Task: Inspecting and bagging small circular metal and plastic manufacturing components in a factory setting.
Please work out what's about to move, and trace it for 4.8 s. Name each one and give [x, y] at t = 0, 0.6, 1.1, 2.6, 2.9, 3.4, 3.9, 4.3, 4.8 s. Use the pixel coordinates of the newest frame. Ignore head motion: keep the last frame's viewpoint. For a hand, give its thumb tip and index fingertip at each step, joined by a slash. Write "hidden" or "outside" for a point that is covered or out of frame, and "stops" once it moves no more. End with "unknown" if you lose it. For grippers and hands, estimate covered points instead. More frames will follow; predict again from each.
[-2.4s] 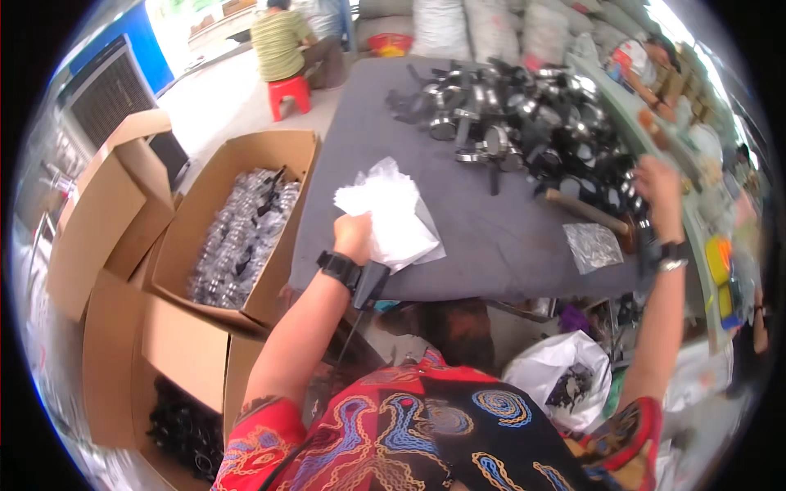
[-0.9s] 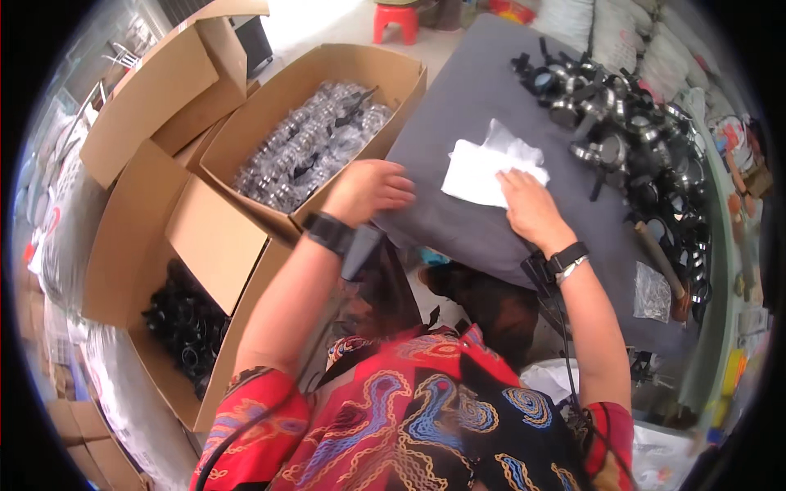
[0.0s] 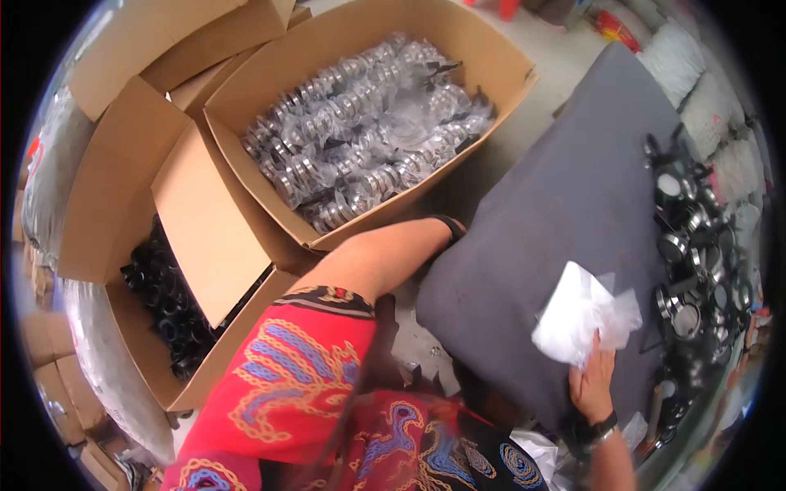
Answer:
stack of clear plastic bags: [582, 317] [608, 373] [604, 375] [579, 321] [585, 313] [589, 313] [582, 284] [595, 298] [605, 310]
teal and pink cloth bag: [466, 273] [466, 273] [473, 271] [433, 233] [418, 219] [406, 193] [671, 145] [677, 222] [607, 238]
left hand: [444, 250]/[447, 247] [460, 268]/[462, 265] [486, 249]/[487, 244] [440, 236]/[436, 227] [429, 216]/[429, 215] [392, 110]/[403, 111] unknown
right hand: [575, 368]/[594, 333] [578, 408]/[583, 387] [596, 388]/[605, 361] [567, 374]/[588, 340] [568, 357]/[590, 322] [571, 346]/[594, 312] [551, 307]/[570, 270] [553, 308]/[568, 267] [540, 308]/[558, 281]

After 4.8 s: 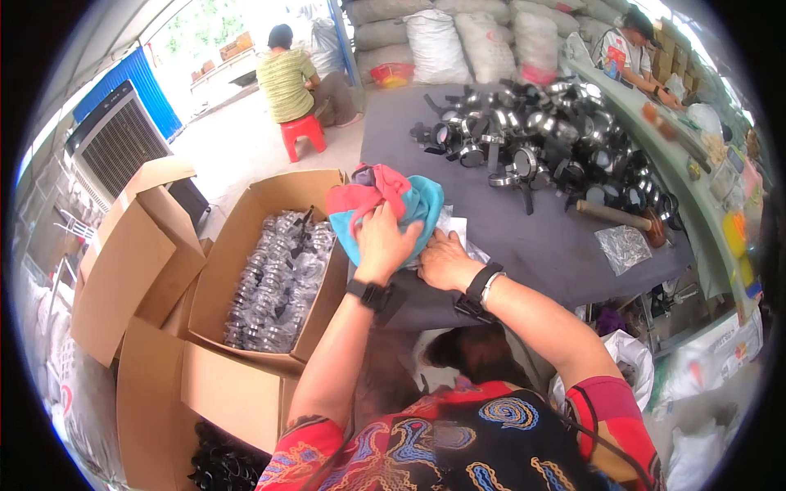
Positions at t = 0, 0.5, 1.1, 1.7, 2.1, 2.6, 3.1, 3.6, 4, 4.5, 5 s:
clear plastic bag: hidden hidden [460, 253] [459, 251] [480, 239] [493, 261] [482, 278] [466, 277] [468, 289] [480, 282] [473, 288]
round metal and black plastic lid: [504, 180] [504, 180] [504, 180] [504, 180] [504, 180] [504, 180] [504, 180] [504, 180] [503, 178] [526, 228] [502, 233]
left hand: [412, 222]/[395, 209] [398, 221]/[383, 208] [432, 231]/[426, 231] [439, 223]/[436, 228] [463, 259]/[449, 261] [446, 294]/[441, 295] [442, 287]/[449, 286] [441, 292]/[445, 293] [450, 293]/[437, 302] [447, 291]/[449, 299] [456, 284]/[439, 299]
right hand: [423, 274]/[422, 254] [414, 261]/[413, 239] [523, 277]/[526, 268] [521, 279]/[524, 270] [515, 265]/[519, 263] [512, 260]/[506, 254] [503, 280]/[495, 273] [512, 253]/[506, 256] [510, 179]/[520, 192] [538, 255]/[544, 220] [504, 261]/[510, 241]

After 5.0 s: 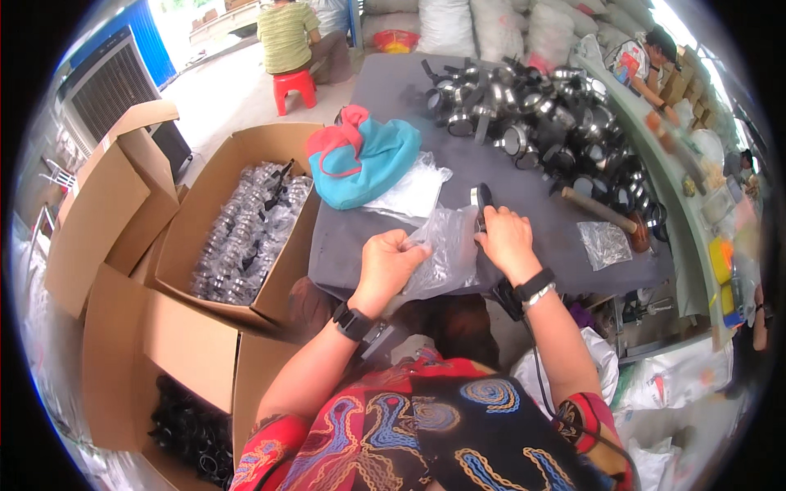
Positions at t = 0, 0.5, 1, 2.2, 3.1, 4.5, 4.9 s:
clear plastic bag: [442, 252] [460, 250] [460, 260] [522, 232] [529, 232] stops
round metal and black plastic lid: [481, 204] [544, 193] [494, 251] [521, 222] [527, 224] stops
round metal and black plastic lid: [512, 140] [512, 140] [512, 140] [512, 140] [497, 161] [431, 209] [434, 206]
clear plastic bag: hidden hidden hidden [435, 218] [415, 207] [404, 235] [394, 245]
left hand: [426, 249]/[407, 262] [428, 244]/[424, 254] [469, 268]/[475, 266] [403, 205]/[399, 205] [447, 282]/[463, 279] [397, 265]/[393, 261] [365, 276]/[373, 263]
right hand: [480, 235]/[489, 216] [533, 217]/[531, 207] [496, 285]/[488, 262] [536, 223]/[533, 219] [502, 161]/[508, 158] [428, 225]/[432, 224] [431, 224]/[434, 222]

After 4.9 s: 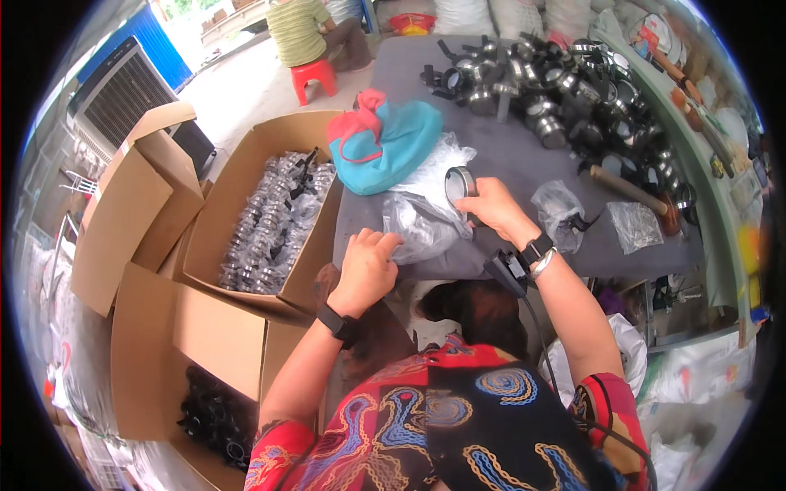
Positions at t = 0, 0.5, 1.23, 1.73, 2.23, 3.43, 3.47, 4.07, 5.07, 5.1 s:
round metal and black plastic lid: [459, 187] [467, 181] [481, 173] [472, 211] [467, 195] [451, 224] [454, 224] [512, 175] [488, 225] [493, 225]
clear plastic bag: [420, 228] [420, 221] [395, 216] [417, 224] [414, 234] [417, 254] [423, 257] [440, 213] [505, 234] [508, 236]
left hand: [391, 260]/[399, 247] [426, 257]/[411, 249] [398, 219]/[399, 214] [390, 209]/[401, 200] [382, 233]/[380, 228] [433, 237]/[434, 244] [439, 239]/[440, 245] [414, 216]/[421, 227] [503, 298]/[507, 292] [504, 306]/[508, 300]
right hand: [458, 205]/[460, 203] [463, 201]/[464, 197] [476, 191]/[478, 190] [484, 233]/[467, 207] [476, 215]/[463, 202] [475, 257]/[461, 225] [474, 258]/[460, 227] [515, 216]/[507, 189] [498, 244]/[493, 222] [501, 248]/[492, 227]

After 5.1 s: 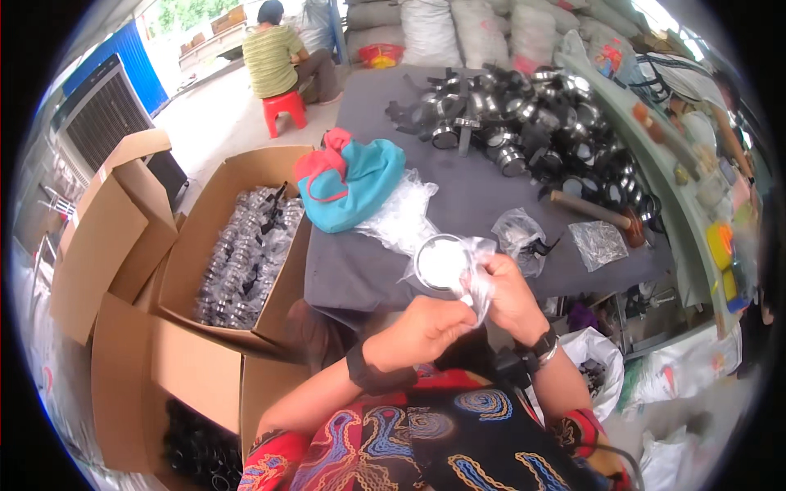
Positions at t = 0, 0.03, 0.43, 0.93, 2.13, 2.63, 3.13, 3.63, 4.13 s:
round metal and black plastic lid: [442, 263] [446, 263] [510, 186] [501, 207] stops
clear plastic bag: [457, 270] [460, 271] [509, 195] [500, 210] stops
clear plastic bag: hidden hidden hidden hidden [435, 225] [437, 255] [417, 250] [418, 238] [419, 213]
clear plastic bag: hidden hidden [429, 249] [421, 236] [380, 263] [393, 260] stops
left hand: [467, 324]/[470, 319] [469, 332]/[472, 326] [426, 249]/[419, 241] [413, 248]/[412, 248] [377, 292]/[379, 289] [388, 277]/[390, 269] [395, 243]/[401, 237] [392, 234]/[390, 234] [372, 224]/[390, 227]
right hand: [459, 275]/[454, 254] [463, 278]/[453, 259] [534, 200]/[535, 196] [502, 204]/[501, 194] [451, 199]/[452, 217] [456, 235]/[444, 226] [443, 224]/[440, 224] [450, 204]/[449, 208] [462, 184]/[457, 189]

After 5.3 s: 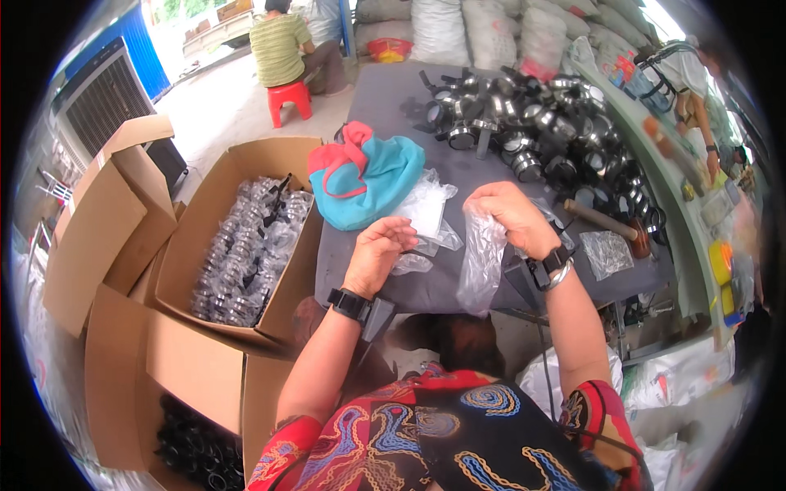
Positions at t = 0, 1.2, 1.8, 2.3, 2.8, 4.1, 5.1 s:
clear plastic bag: [481, 258] [430, 257] [427, 247] [431, 252] [416, 277] [433, 271] [432, 276]
round metal and black plastic lid: [462, 137] [462, 137] [462, 137] [462, 137] [462, 137] [458, 140] [449, 225]
left hand: [399, 234]/[407, 221] [415, 242]/[406, 241] [406, 235]/[401, 235] [404, 233]/[400, 226] [416, 242]/[423, 243] [418, 250]/[421, 260] [421, 236]/[425, 245]
right hand: [470, 203]/[470, 210] [422, 225]/[432, 189] [444, 216]/[454, 192] [442, 210]/[445, 213] [414, 237]/[424, 239] [469, 147]/[473, 138] [464, 239]/[456, 229]

